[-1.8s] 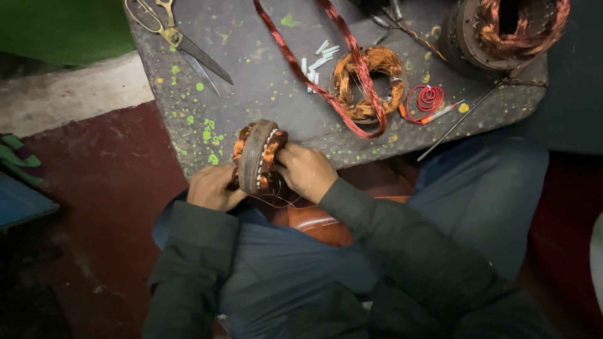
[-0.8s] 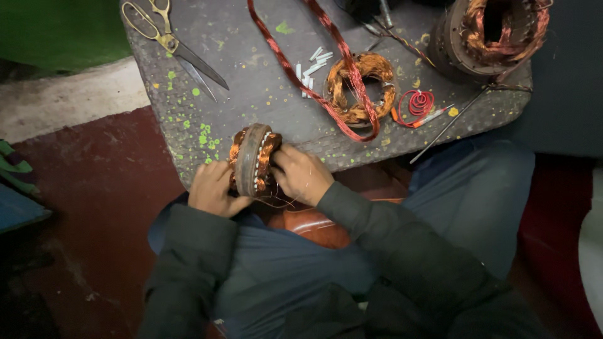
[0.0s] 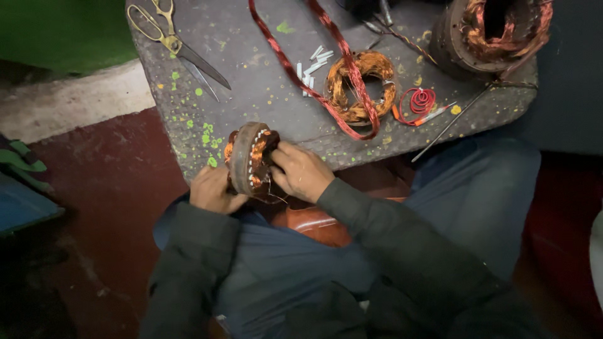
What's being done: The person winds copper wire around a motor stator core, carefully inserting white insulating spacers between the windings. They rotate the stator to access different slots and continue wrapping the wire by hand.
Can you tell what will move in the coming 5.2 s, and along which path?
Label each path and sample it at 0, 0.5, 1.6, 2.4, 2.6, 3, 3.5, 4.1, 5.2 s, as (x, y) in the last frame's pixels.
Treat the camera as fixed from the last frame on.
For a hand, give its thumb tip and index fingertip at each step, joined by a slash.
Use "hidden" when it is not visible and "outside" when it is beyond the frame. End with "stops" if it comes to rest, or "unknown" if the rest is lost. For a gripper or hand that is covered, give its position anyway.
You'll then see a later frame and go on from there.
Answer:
small stator core with copper windings and white slot liners: (251, 159) (255, 164) (252, 166) (254, 162) (257, 163) (253, 161) (258, 170) (255, 173) (248, 170)
left hand: (252, 188)/(238, 183) (258, 193)/(245, 181) (252, 191)/(246, 183) (246, 193)/(239, 178) (248, 194)/(241, 179) (249, 195)/(236, 182) (242, 193)/(235, 188) stops
right hand: (274, 169)/(273, 158) (281, 176)/(279, 161) (272, 170)/(275, 159) (289, 179)/(274, 167) (287, 180)/(277, 169) (280, 166)/(288, 156) (278, 171)/(277, 158) (274, 168)/(276, 160) (269, 166)/(279, 166)

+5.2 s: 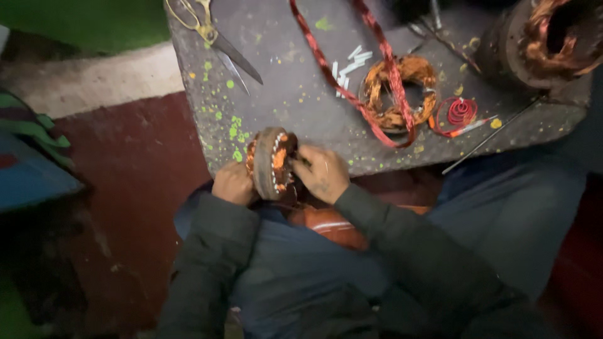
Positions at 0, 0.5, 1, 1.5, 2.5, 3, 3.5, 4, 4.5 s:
small stator core with copper windings and white slot liners: (271, 164) (276, 161) (288, 138) (289, 137) (301, 135) (301, 136) (278, 165) stops
left hand: (259, 184)/(254, 181) (261, 190)/(256, 185) (292, 166)/(286, 159) (290, 164)/(289, 162) (295, 148)/(280, 142) (296, 149)/(279, 143) (272, 150)/(268, 126) (267, 144)/(276, 133) (269, 144)/(277, 132)
right hand: (293, 162)/(303, 162) (279, 209)/(291, 163) (307, 111)/(308, 122) (318, 107)/(313, 117) (333, 115)/(326, 120) (330, 117)/(325, 127) (287, 187)/(285, 174) (339, 160)/(338, 135) (293, 151)/(292, 135)

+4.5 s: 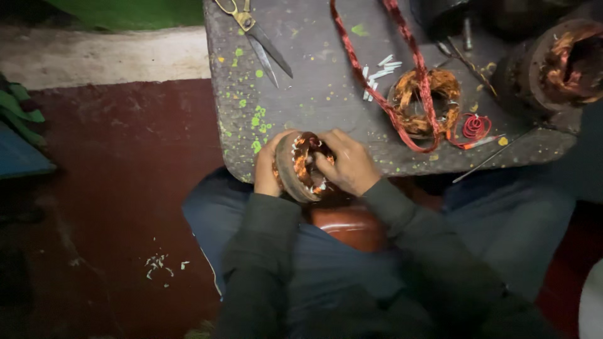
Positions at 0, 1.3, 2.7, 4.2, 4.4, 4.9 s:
small stator core with copper windings and white slot liners: (302, 167) (305, 162) (306, 152) (346, 145) stops
white insulating spacer: hidden hidden hidden hidden (390, 85) (410, 110)
left hand: (289, 145)/(298, 134) (303, 150)/(302, 131) (299, 150)/(292, 118) (297, 164)/(277, 148) (287, 166)/(270, 155) (277, 163)/(262, 156)
right hand: (319, 154)/(319, 138) (332, 153)/(326, 140) (369, 94)/(369, 68) (414, 126)/(414, 115) (386, 122)/(381, 106) (368, 99)/(369, 97)

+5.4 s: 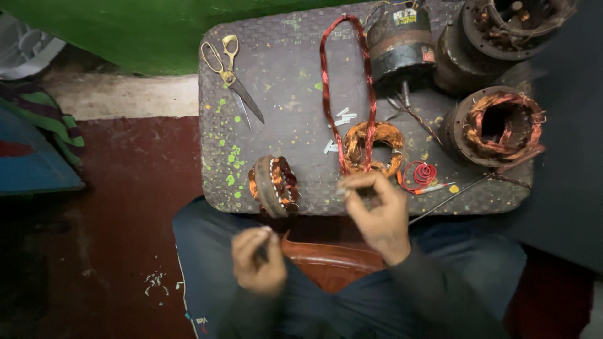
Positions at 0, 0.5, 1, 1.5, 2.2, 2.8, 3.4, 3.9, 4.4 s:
white insulating spacer: (341, 189) (321, 223) (318, 221) (318, 235) (313, 231) (316, 204) (286, 191) (286, 191) hidden
left hand: (275, 234)/(263, 232) (315, 235)/(309, 222) (309, 226)/(304, 214) (310, 230)/(312, 235) (306, 232)/(303, 226) (266, 166)/(264, 155) (267, 163)/(271, 151) stops
right hand: (349, 192)/(349, 186) (324, 223)/(318, 202) (326, 220)/(323, 212) (326, 232)/(323, 228) (321, 229)/(310, 225) (320, 205)/(319, 198) (296, 194)/(294, 188) (293, 193)/(292, 187) (290, 193)/(289, 185)

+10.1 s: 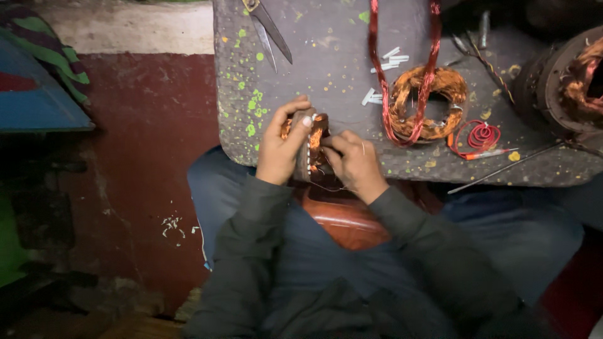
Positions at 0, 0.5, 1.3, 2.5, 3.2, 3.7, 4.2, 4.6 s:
right hand: (325, 151)/(324, 144) (326, 152)/(327, 143) (325, 151)/(326, 143) (329, 152)/(326, 141) (335, 153)/(322, 145) (328, 151)/(321, 144) (338, 148)/(324, 138) (334, 148)/(327, 140)

